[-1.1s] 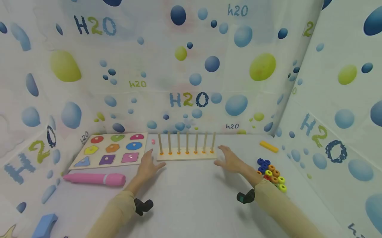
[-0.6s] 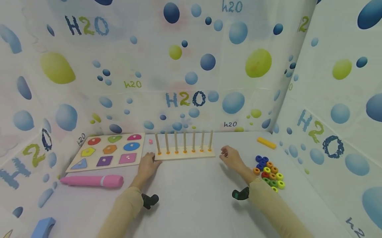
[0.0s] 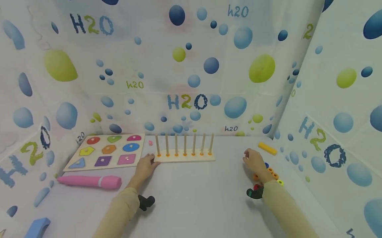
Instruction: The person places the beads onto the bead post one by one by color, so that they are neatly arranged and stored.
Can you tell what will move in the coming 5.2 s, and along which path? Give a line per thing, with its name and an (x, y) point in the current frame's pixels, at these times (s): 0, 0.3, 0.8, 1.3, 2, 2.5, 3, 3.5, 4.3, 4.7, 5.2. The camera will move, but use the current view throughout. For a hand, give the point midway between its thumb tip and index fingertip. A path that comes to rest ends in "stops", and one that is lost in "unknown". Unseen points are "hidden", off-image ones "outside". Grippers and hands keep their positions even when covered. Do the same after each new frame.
blue bead: (259, 162) (259, 161) (258, 160) (239, 138) (187, 125) (164, 129) (157, 133) (159, 152) stops
right hand: (240, 156) (252, 160) (252, 164) (232, 139) (181, 124) (158, 128) (150, 132) (161, 126) (225, 131) (246, 150) (259, 160)

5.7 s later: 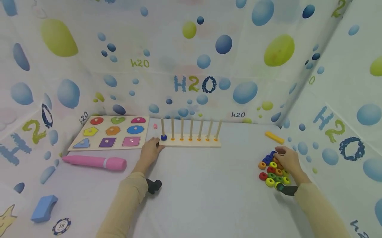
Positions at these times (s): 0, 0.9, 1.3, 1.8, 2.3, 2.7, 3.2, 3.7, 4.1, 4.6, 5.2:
blue bead: (273, 154) (266, 145) (244, 125) (206, 112) (171, 115) (163, 117) (164, 135) stops
right hand: (270, 151) (261, 143) (239, 123) (201, 110) (165, 112) (157, 115) (159, 114) (185, 118) (216, 127) (257, 146) (262, 153)

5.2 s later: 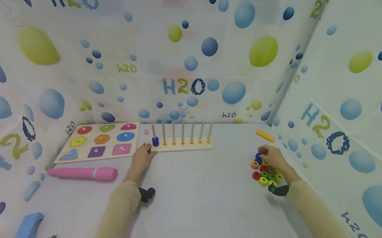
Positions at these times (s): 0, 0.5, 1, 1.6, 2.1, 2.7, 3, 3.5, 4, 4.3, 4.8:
blue bead: (259, 155) (257, 152) (240, 133) (204, 116) (168, 119) (153, 122) (155, 136) stops
right hand: (254, 153) (252, 150) (235, 132) (200, 113) (163, 116) (146, 120) (148, 118) (179, 113) (220, 122) (237, 136) (252, 156)

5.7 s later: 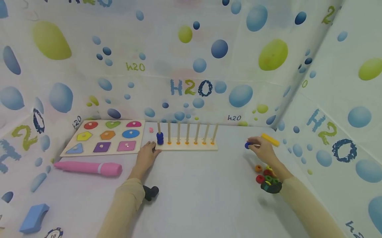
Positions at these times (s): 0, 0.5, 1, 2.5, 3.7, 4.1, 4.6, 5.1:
blue bead: (248, 145) (220, 120) (184, 119) (159, 131) stops
orange bead: (258, 169) (258, 169) (258, 169) (258, 169) (258, 169) (259, 168) (255, 161) (226, 132)
right hand: (243, 142) (216, 117) (180, 115) (172, 115) (251, 161) (254, 165) (249, 158) (222, 130)

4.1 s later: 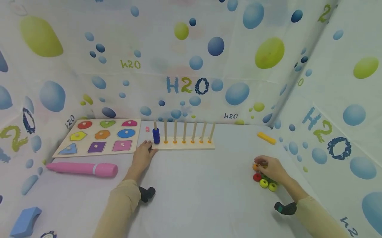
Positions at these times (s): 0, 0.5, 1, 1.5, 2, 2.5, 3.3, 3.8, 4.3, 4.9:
orange bead: (255, 166) (251, 160) (223, 131) (189, 118) (166, 119) (166, 141) stops
right hand: (250, 164) (246, 157) (219, 129) (185, 115) (161, 117) (160, 116) (210, 113) (250, 133) (262, 151) (265, 156)

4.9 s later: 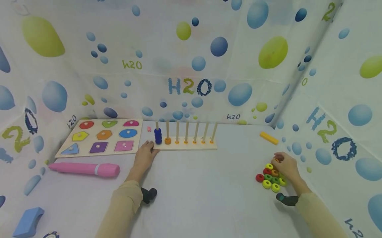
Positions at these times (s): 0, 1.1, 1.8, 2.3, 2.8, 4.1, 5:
orange bead: (275, 161) (207, 116) (170, 118) (168, 136) stops
orange bead: (276, 168) (276, 168) (276, 168) (276, 168) (276, 168) (278, 166) (268, 152)
right hand: (268, 157) (201, 113) (162, 116) (160, 117) (184, 115) (273, 159) (262, 149)

